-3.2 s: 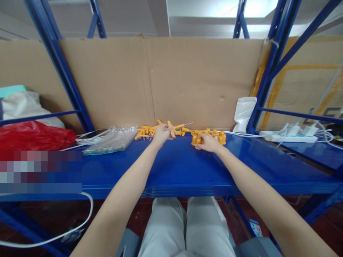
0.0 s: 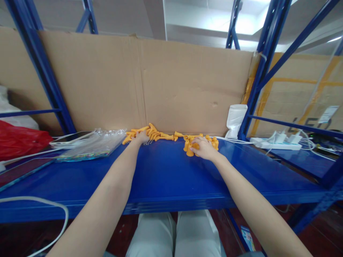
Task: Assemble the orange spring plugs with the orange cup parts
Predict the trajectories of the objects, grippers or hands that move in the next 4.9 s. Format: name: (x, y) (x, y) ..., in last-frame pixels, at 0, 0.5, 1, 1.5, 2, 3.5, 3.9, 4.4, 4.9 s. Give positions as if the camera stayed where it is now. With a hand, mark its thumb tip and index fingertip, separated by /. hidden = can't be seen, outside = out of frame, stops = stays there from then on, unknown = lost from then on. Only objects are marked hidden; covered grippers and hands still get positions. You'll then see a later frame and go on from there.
orange cup sleeve: hidden (168, 137) (169, 138) (173, 145) (173, 144) (189, 138) stops
right hand: (191, 147)/(190, 145) (190, 147)/(190, 145) (191, 147)/(190, 145) (190, 146)/(189, 144) (189, 145)/(188, 143) (191, 140)/(189, 135) (191, 139)/(189, 132) (190, 136)/(191, 137) (193, 141)/(192, 135)

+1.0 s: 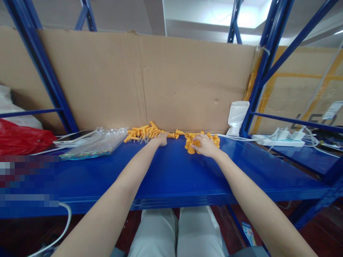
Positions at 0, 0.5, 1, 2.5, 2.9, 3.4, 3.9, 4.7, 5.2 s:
orange T-handle corkscrew plug: hidden hidden hidden (173, 136) (172, 134) (173, 132) (172, 134) (170, 133) (167, 130)
orange cup sleeve: (170, 136) (174, 143) (174, 142) (190, 135) (191, 133) (190, 135) (192, 134) (194, 134) (202, 131)
left hand: (166, 143)/(168, 133) (167, 143)/(170, 143) (166, 147)/(168, 146) (178, 135)/(175, 137) (177, 130)/(173, 133) (177, 132)/(175, 130) (177, 130)/(173, 133) (173, 127)/(171, 131) (168, 126)/(165, 129)
right hand: (192, 144)/(191, 142) (191, 144)/(190, 142) (190, 143)/(189, 140) (192, 138)/(190, 132) (192, 136)/(190, 129) (191, 133)/(192, 135) (194, 139)/(193, 132) (195, 139)/(197, 133) (200, 134)/(203, 131)

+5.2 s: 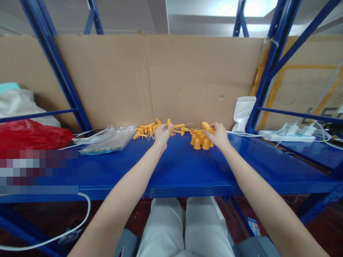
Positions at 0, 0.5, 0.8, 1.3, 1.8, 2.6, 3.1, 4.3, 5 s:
orange T-handle corkscrew plug: (174, 127) (173, 127) (173, 127) (173, 128) (170, 127) (172, 128) (179, 133) (186, 135) (189, 130)
orange cup sleeve: (207, 127) (204, 134) (202, 144) (200, 144) stops
left hand: (174, 123)/(172, 125) (173, 125)/(171, 126) (173, 123)/(171, 125) (172, 125)/(172, 126) (170, 122)/(167, 123) (170, 127)/(167, 124) (176, 135)/(176, 129) (189, 143)/(190, 137) (178, 136)/(181, 135)
right hand: (206, 130)/(208, 127) (200, 139)/(203, 139) (199, 148)/(203, 150) (196, 148)/(198, 147) (197, 145)/(199, 145) (199, 143)/(197, 139) (195, 138)/(193, 139) (190, 137)/(190, 139) (200, 129)/(200, 130)

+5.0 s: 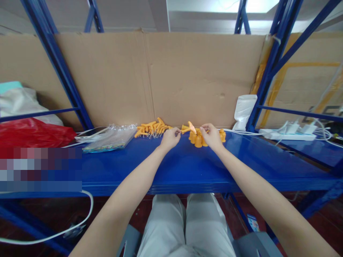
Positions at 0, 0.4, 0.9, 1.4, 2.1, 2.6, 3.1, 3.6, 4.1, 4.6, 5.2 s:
orange T-handle corkscrew plug: (190, 128) (171, 128) (150, 128) (152, 129) (152, 128) hidden hidden hidden hidden hidden hidden
left hand: (178, 134)/(181, 134) (163, 133)/(166, 129) (153, 133)/(152, 127) (154, 136)/(154, 131) (157, 137)/(155, 132) (160, 132)/(156, 131) unknown
right hand: (200, 128)/(200, 128) (199, 131)/(197, 132) (199, 133)/(196, 134) stops

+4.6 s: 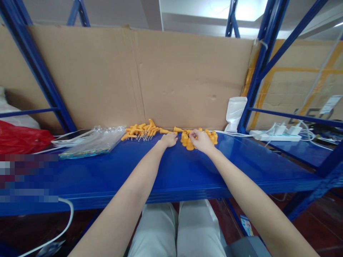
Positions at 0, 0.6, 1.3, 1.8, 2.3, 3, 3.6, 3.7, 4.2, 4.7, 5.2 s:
orange T-handle corkscrew plug: (158, 129) (160, 130) (161, 132) (158, 130) (169, 132) (169, 130) (169, 131) (169, 130) (171, 128) (171, 131) (174, 131)
orange cup sleeve: (168, 132) (174, 134) hidden hidden (183, 129) (182, 131) (182, 132) (182, 131) (182, 132) (183, 133) (182, 139)
left hand: (177, 138)/(177, 135) (176, 136)/(174, 138) (172, 139)/(167, 136) (163, 133)/(164, 140) (173, 128)/(172, 129) (175, 128)/(170, 129) (175, 128)/(170, 129) (176, 126)/(170, 128) (175, 128)/(171, 128) (175, 129)/(171, 129) (179, 132)/(176, 130)
right hand: (191, 136)/(188, 138) (191, 136)/(188, 138) (191, 136)/(188, 139) (191, 137)/(188, 140) (190, 127)/(189, 132) (188, 131)/(191, 129) (187, 133)/(190, 130) (188, 132)/(190, 128) (188, 128)/(190, 132) (187, 130)/(190, 132) (184, 139)/(187, 140)

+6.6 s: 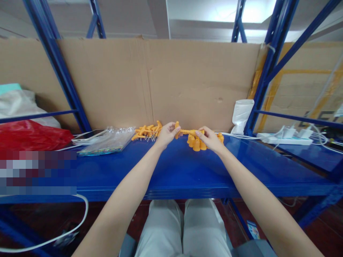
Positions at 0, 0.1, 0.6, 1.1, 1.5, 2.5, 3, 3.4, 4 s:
orange T-handle corkscrew plug: (178, 131) (179, 131) (178, 133) (176, 131) (175, 131) (171, 127) (175, 128) (180, 129) (172, 130)
orange cup sleeve: (195, 132) (195, 133) (194, 133) (192, 134) (191, 134) (185, 130) (189, 133) (192, 135) (196, 133)
left hand: (184, 126)/(178, 127) (184, 126)/(178, 128) (180, 129)/(178, 130) (179, 127)/(176, 128) (179, 127)/(176, 128) (175, 122)/(172, 125) (180, 125)/(176, 127) (184, 129)/(181, 129) (170, 123)/(170, 127)
right hand: (194, 131)/(198, 135) (193, 131)/(197, 134) (193, 132)/(196, 134) (192, 132)/(196, 135) (191, 133)/(196, 136) (187, 131)/(187, 131) (188, 135)/(189, 135) (191, 136)/(191, 136) (193, 133)/(195, 134)

